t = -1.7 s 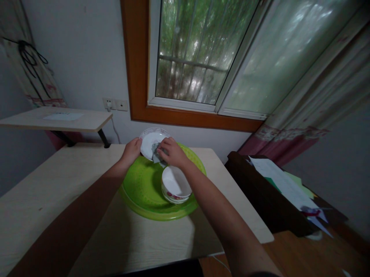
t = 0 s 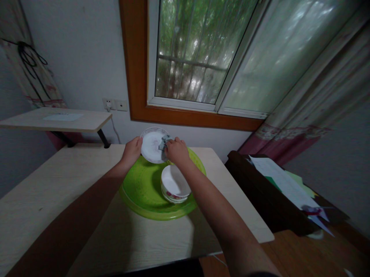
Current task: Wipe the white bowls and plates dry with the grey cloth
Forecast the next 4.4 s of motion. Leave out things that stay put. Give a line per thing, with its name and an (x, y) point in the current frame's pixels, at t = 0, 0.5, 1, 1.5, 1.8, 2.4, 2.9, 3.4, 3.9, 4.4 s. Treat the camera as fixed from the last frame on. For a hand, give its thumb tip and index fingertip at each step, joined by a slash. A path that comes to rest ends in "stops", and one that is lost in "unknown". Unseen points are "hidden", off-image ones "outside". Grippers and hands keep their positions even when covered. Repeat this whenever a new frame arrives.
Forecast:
small white plate: (155, 145) (153, 143) (155, 144) (158, 146) (160, 147) (156, 153) (156, 150) (159, 147) (158, 146) (156, 145)
grey cloth: (165, 146) (158, 156) (175, 156) (175, 159) stops
left hand: (142, 138)/(145, 143) (138, 137)/(140, 143) (140, 137)/(143, 142) (143, 139)/(146, 143) (142, 141)/(144, 139) (150, 145)/(151, 139) (146, 141)/(150, 140) (143, 145)/(154, 140) (146, 145)/(147, 130) (150, 145)/(142, 130)
right hand: (166, 148)/(167, 147) (161, 152)/(161, 155) (172, 139)/(171, 146) (170, 145)/(167, 146) (173, 141)/(172, 143) (165, 145)/(163, 141) (169, 139)/(163, 147) (168, 141)/(163, 152) (168, 144)/(164, 147) (169, 143)/(169, 141)

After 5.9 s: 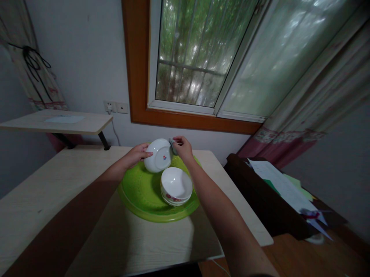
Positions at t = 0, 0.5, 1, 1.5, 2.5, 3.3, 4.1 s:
grey cloth: (174, 147) (164, 152) (161, 152) (163, 152) (168, 157) (169, 154) (166, 149)
right hand: (174, 143)/(174, 140) (166, 148)/(163, 141) (167, 151)/(158, 144) (167, 151)/(158, 143) (169, 151)/(165, 148) (167, 144)/(164, 147) (161, 154)/(162, 144)

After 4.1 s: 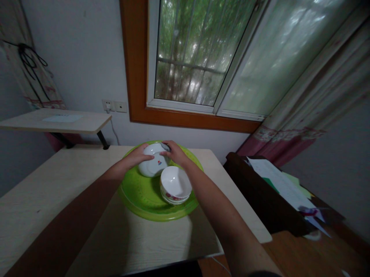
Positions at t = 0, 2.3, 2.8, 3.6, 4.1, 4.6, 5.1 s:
small white plate: (154, 160) (156, 152) (154, 153) (153, 149) (154, 150) (152, 149) (152, 147)
left hand: (153, 158)/(153, 149) (155, 155)/(151, 146) (154, 155)/(151, 148) (152, 151)/(147, 145) (153, 153)/(149, 147) (152, 151)/(147, 146) (152, 149)/(147, 143)
right hand: (161, 153)/(161, 143) (165, 151)/(166, 138) (162, 150)/(160, 135) unknown

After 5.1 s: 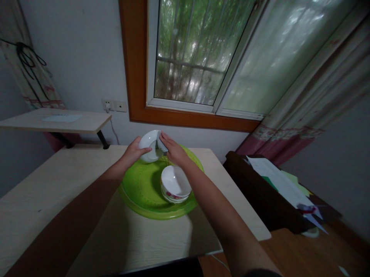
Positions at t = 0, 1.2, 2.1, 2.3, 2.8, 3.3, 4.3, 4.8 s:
grey cloth: (162, 144) (170, 143) (166, 144) (167, 144) (162, 146) (157, 144) (158, 144) (171, 145)
right hand: (168, 152)/(158, 137) (165, 148)/(170, 134) (167, 142)/(163, 136) (167, 143)/(164, 137) (163, 146)/(160, 137) (160, 150)/(154, 138) (161, 148)/(154, 137) (166, 145)/(167, 139)

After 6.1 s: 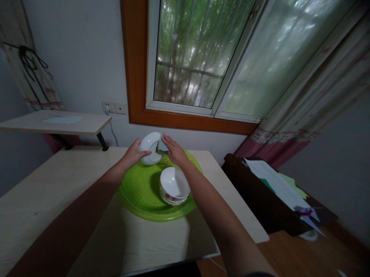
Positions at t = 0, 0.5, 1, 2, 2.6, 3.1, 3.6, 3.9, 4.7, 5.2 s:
grey cloth: (162, 145) (153, 150) (167, 149) (157, 148) (165, 148) (165, 150) (163, 149) (157, 148) (168, 154) (164, 146)
right hand: (170, 152)/(160, 137) (159, 156)/(148, 143) (173, 140)/(166, 137) (160, 148)/(156, 139) (167, 144)/(167, 136) (166, 146)/(167, 139) (164, 148)/(164, 137) (158, 151)/(157, 137) (170, 148)/(165, 141) (167, 147)/(161, 138)

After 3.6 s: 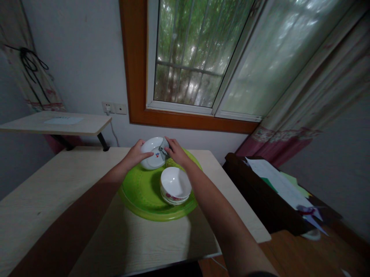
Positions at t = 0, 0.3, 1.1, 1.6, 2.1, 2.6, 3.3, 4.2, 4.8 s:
grey cloth: (164, 148) (158, 147) (169, 154) (165, 145) (157, 149) (167, 154) (167, 159) (154, 150) (166, 159)
left hand: (153, 153)/(147, 146) (155, 155)/(148, 148) (153, 154)/(147, 146) (155, 156)/(149, 148) (153, 154)/(147, 147) (152, 152)/(146, 145) (153, 158)/(152, 149) (154, 159)/(155, 148) (154, 160)/(156, 150)
right hand: (165, 147)/(165, 137) (159, 151)/(157, 137) (170, 148)/(166, 141) (168, 146)/(162, 138) (160, 151)/(156, 139) (167, 148)/(168, 141) (166, 154)/(168, 143) (157, 156)/(151, 145) (170, 151)/(167, 151)

